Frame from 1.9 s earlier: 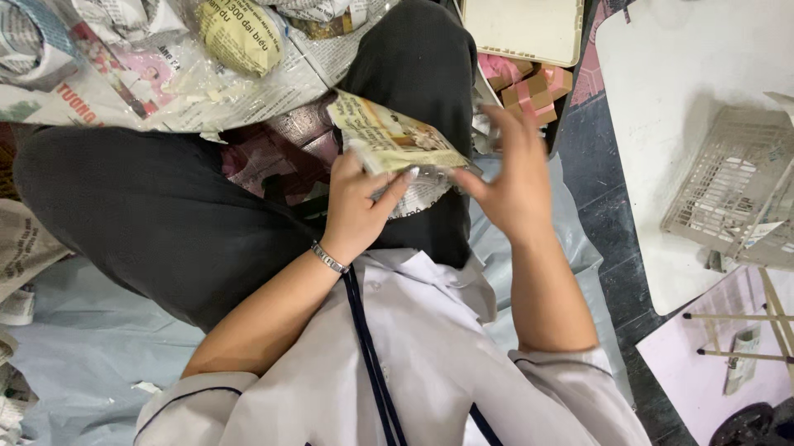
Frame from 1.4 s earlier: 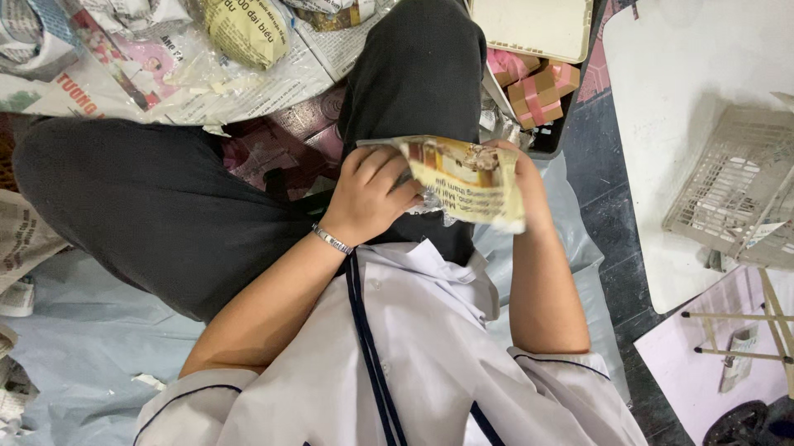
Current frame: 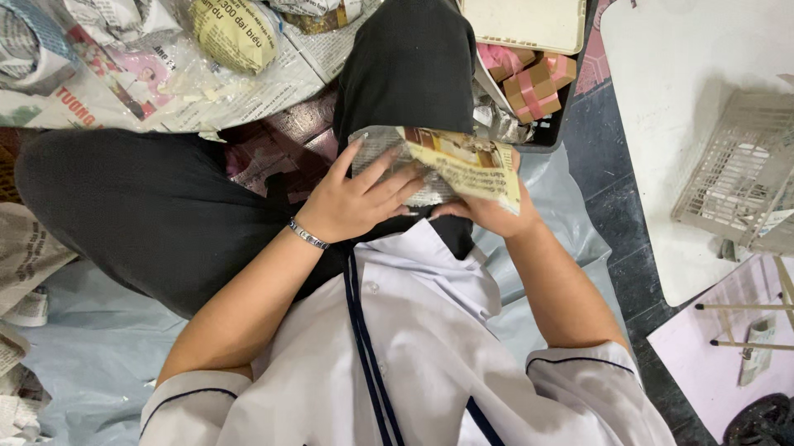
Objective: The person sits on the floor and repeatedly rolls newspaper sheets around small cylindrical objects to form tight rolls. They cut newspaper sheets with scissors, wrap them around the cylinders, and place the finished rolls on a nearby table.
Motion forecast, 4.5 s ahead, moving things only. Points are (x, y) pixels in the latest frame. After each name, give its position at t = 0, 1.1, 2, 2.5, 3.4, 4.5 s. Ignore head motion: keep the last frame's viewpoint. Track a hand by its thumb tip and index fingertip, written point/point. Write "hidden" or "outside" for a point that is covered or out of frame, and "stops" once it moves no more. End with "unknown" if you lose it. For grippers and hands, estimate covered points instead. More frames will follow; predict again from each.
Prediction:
yellowish newspaper sheet wrapped into a roll: (444, 170) (445, 179) (429, 174) (445, 155) (436, 161) (415, 146)
left hand: (409, 209)/(423, 177) (412, 203)/(420, 185) (406, 175)/(409, 162) (421, 188)/(432, 167) (410, 192)/(417, 159) (398, 187)/(345, 146)
right hand: (436, 214)/(438, 161) (464, 202)/(460, 178) (440, 197)/(441, 186) (449, 174)/(447, 158) (441, 187)/(445, 157) (443, 166)/(451, 129)

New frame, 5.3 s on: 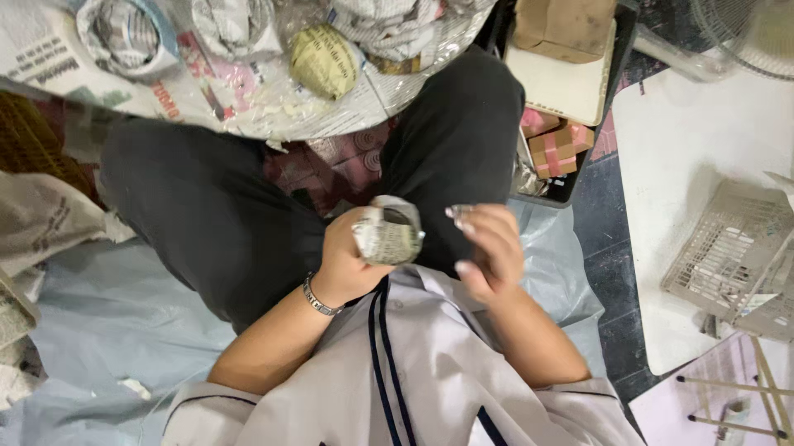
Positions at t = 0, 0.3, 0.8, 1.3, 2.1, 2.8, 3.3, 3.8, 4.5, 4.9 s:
yellowish newspaper sheet wrapped into a roll: (388, 233) (411, 256) (426, 275) (413, 256) (446, 215) (454, 219) (455, 214) (447, 209) stops
left hand: (410, 251)/(399, 226) (427, 286)/(426, 257) (425, 298)/(434, 265) (429, 275)/(426, 263) (479, 238)/(491, 198) (473, 230)/(479, 208) (464, 228)/(466, 209) (444, 195)/(464, 163) (461, 218)/(474, 202) (453, 217)/(474, 196)
right hand: (453, 260)/(464, 224) (435, 300)/(449, 271) (456, 297)/(420, 242) (433, 266)/(413, 239) (453, 205)/(444, 184) (443, 211)/(438, 192) (439, 208)/(437, 189) (441, 212)/(442, 182) (427, 207)/(430, 194) (422, 206)/(426, 191)

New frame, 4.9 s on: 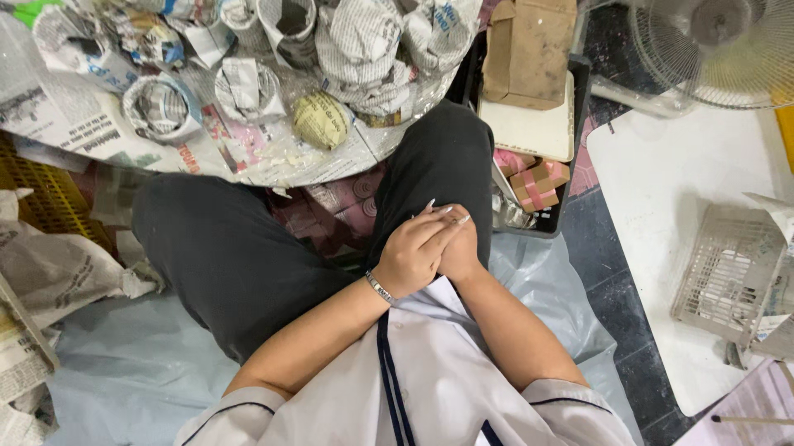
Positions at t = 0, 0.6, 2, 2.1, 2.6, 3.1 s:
yellowish newspaper sheet wrapped into a roll: (444, 229) (411, 220) (358, 184) (355, 182) (408, 114) outside
left hand: (445, 238)/(462, 218) (400, 223)/(404, 193) (336, 157)/(344, 137) (334, 156)/(343, 136) (257, 151)/(251, 89) (280, 143)/(297, 123)
right hand: (419, 232)/(422, 218) (397, 239)/(397, 221) (361, 209)/(354, 176) (362, 209)/(353, 177) (416, 133)/(412, 96) outside

